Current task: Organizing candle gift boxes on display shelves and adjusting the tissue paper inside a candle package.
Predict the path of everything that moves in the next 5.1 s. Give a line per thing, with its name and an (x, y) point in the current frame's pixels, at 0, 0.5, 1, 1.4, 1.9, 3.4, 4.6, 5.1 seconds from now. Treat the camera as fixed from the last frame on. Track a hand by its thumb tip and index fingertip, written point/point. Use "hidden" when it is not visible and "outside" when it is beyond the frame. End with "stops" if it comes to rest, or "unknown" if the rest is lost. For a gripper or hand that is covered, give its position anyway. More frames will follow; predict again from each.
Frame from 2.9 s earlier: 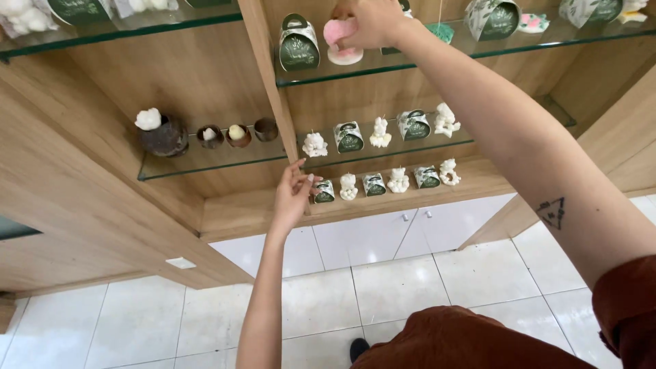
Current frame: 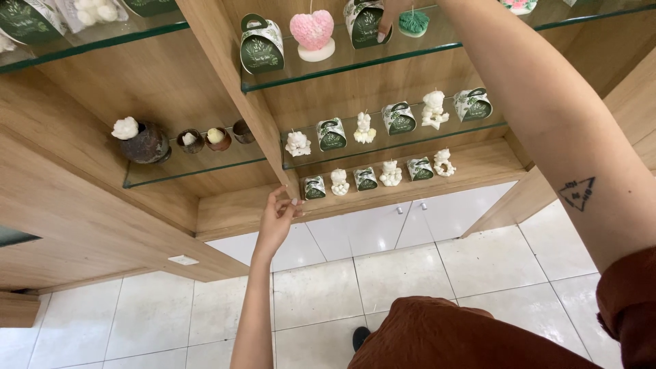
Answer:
left hand: (294, 200)/(287, 187) (295, 225)/(285, 212) (325, 334)/(315, 313) outside outside outside unknown

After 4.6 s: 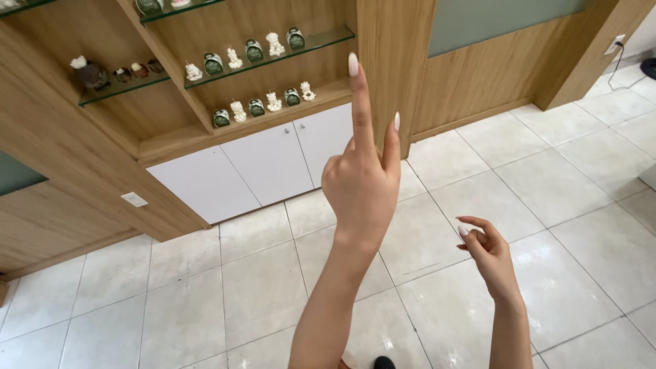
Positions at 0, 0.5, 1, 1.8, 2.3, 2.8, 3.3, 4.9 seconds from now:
left hand: (391, 133)/(354, 82) (380, 208)/(377, 216) (345, 224)/(342, 232) unknown
right hand: (461, 230)/(457, 222) (445, 225)/(442, 219) (404, 227)/(399, 222) (335, 246)/(336, 243) (344, 228)/(344, 225) (303, 157)/(302, 154) (315, 144)/(314, 139) outside

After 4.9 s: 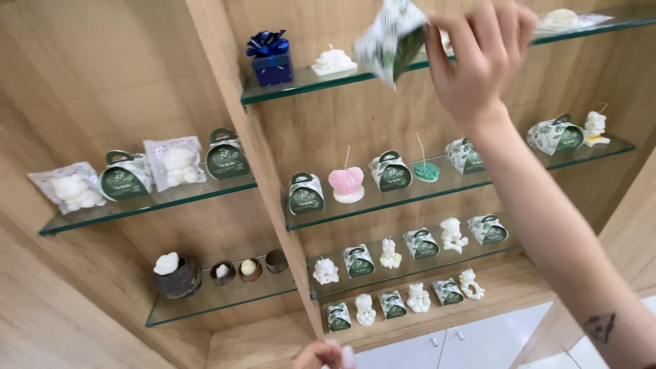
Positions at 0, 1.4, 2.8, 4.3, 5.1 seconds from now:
green and white leaf-print gift box: (392, 43) (354, 337) outside outside outside
left hand: (310, 368)/(277, 356) (367, 348)/(338, 305) outside outside outside
right hand: (439, 31)/(438, 26) (387, 340)/(380, 313) outside outside outside

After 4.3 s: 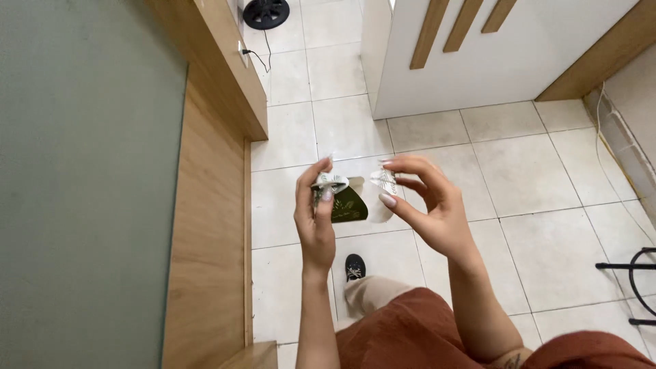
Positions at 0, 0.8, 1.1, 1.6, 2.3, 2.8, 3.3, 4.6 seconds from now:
green and white leaf-print gift box: (351, 199) outside outside outside outside outside outside outside
left hand: (324, 191)/(324, 160) outside outside outside outside outside outside outside
right hand: (386, 199)/(388, 168) outside outside outside outside outside outside outside

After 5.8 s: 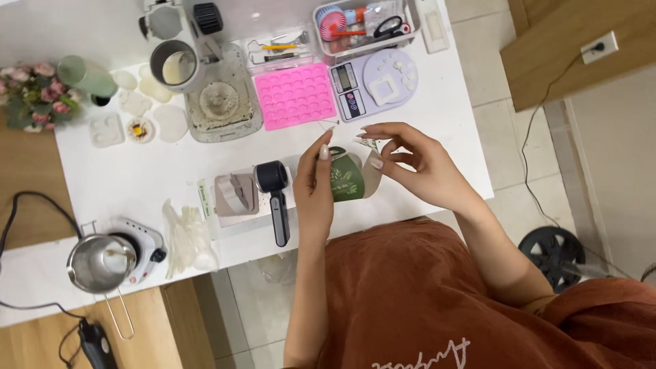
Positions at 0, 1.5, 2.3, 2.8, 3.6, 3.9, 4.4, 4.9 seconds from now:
green and white leaf-print gift box: (351, 171) (393, 144) (395, 146) (388, 151) (389, 146) (378, 151) (379, 155) (381, 159)
left hand: (325, 153)/(332, 135) (377, 123)/(384, 117) (375, 143)/(361, 113) (402, 151)/(364, 125) (402, 153)/(385, 118) (396, 156)/(362, 116) (379, 154)/(360, 131) (365, 151)/(361, 141)
right hand: (380, 165)/(367, 131) (405, 165)/(409, 130) (406, 139)/(408, 114) (406, 136)/(395, 126) (411, 140)/(395, 120) (399, 158)/(394, 132) (400, 157)/(396, 132) (406, 145)/(399, 134)

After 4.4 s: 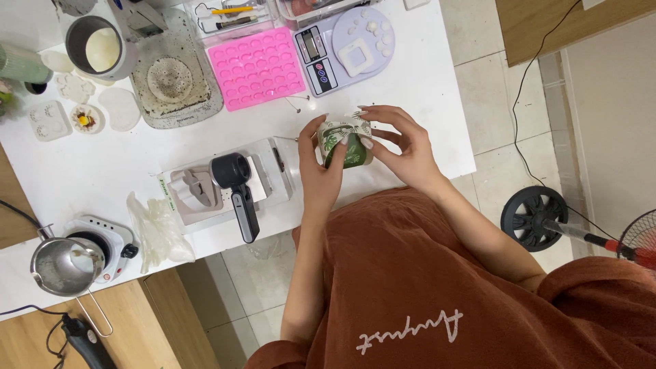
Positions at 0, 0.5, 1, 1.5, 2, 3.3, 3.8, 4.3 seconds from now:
green and white leaf-print gift box: (345, 142) (348, 147) (351, 150) (362, 147) (362, 145) (356, 136) (356, 137) (351, 144)
left hand: (345, 142)/(323, 116) (331, 137)/(328, 124) (331, 140)/(337, 132) (350, 141)/(347, 126) (348, 142)/(347, 126) (354, 139)/(334, 110) (351, 135)/(332, 110) (337, 136)/(327, 113)
right hand: (368, 145)/(362, 117) (373, 132)/(365, 120) (370, 130)/(368, 123) (372, 133)/(375, 125) (371, 128)/(371, 120) (379, 127)/(380, 120) (379, 133)/(378, 128) (373, 145)/(370, 125)

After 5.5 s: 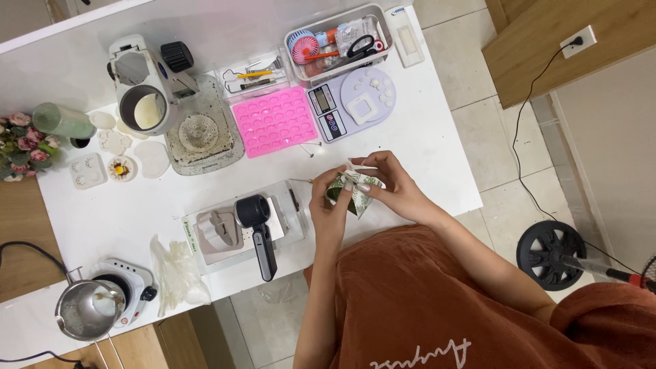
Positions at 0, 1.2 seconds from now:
right hand: (364, 188)/(363, 163) (365, 183)/(360, 183)

